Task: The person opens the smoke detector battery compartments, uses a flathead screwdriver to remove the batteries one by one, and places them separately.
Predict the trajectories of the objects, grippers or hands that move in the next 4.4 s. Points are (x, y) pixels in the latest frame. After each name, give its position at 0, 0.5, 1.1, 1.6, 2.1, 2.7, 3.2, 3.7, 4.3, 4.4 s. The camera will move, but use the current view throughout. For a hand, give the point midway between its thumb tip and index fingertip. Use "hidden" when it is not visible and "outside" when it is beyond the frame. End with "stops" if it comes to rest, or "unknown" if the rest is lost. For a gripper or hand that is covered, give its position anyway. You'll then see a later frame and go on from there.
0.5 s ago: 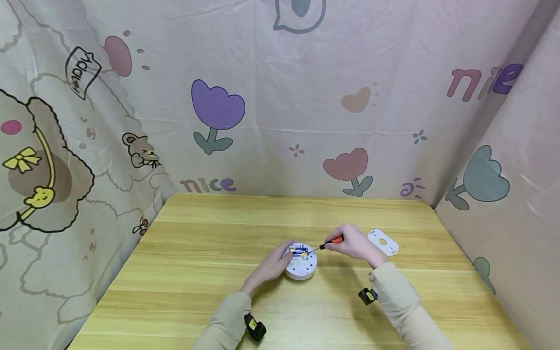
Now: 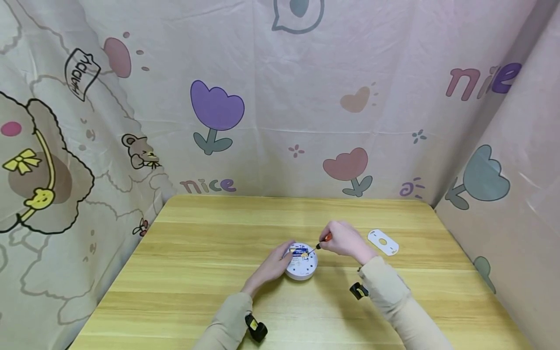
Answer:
black and orange screwdriver: (321, 243) (317, 243) (318, 245) (322, 244) (329, 246) stops
right hand: (316, 248) (313, 248) (313, 246) (317, 244) (325, 246) (324, 247) (324, 247) (325, 248) stops

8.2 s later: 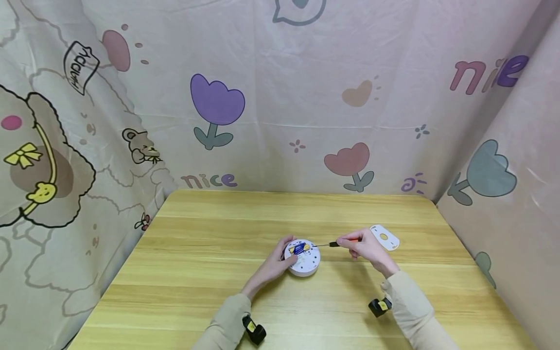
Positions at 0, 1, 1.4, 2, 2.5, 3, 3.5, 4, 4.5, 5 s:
blue and yellow battery: (299, 247) (303, 249) (305, 251) (308, 252) (309, 253) (311, 256) (311, 259) (308, 261) stops
left hand: (290, 249) (293, 252) (296, 258) (294, 258) (296, 258) (298, 258) (296, 257) (294, 256) (291, 253) (291, 252)

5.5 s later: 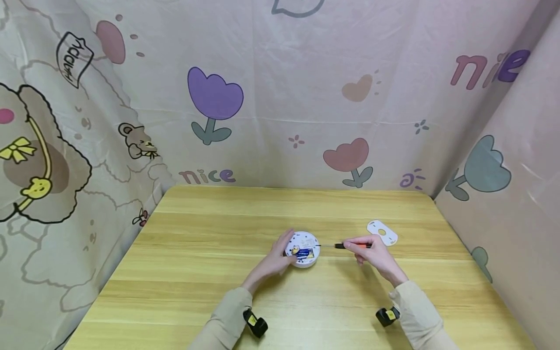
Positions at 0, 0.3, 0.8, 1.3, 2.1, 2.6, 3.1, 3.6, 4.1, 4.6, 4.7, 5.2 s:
black and orange screwdriver: (343, 246) (342, 245) (340, 248) (336, 247) (329, 244) (336, 245) (331, 245) (336, 244) (339, 244) stops
right hand: (340, 246) (339, 246) (335, 249) (331, 249) (324, 247) (333, 248) (327, 247) (333, 247) stops

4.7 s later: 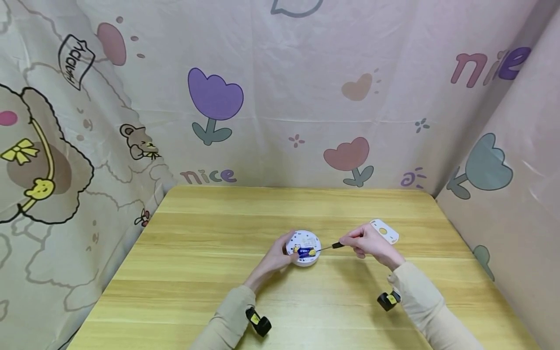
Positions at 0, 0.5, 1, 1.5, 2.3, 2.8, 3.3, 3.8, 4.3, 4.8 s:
black and orange screwdriver: (339, 244) (342, 245) (344, 241) (350, 241) stops
right hand: (336, 246) (338, 246) (342, 241) (347, 241) (352, 250) (353, 250) (349, 251) (328, 241) (312, 244) (306, 252)

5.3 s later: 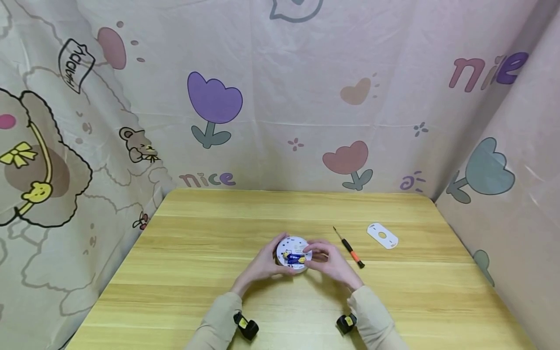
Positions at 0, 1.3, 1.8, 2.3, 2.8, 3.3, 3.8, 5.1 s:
blue and yellow battery: (297, 260) (295, 259) (298, 256) (320, 244) (344, 234) (352, 235) (352, 237) (349, 239)
right hand: (300, 261) (298, 264) (302, 259) (324, 247) (347, 239) (355, 240) (354, 242) (352, 246)

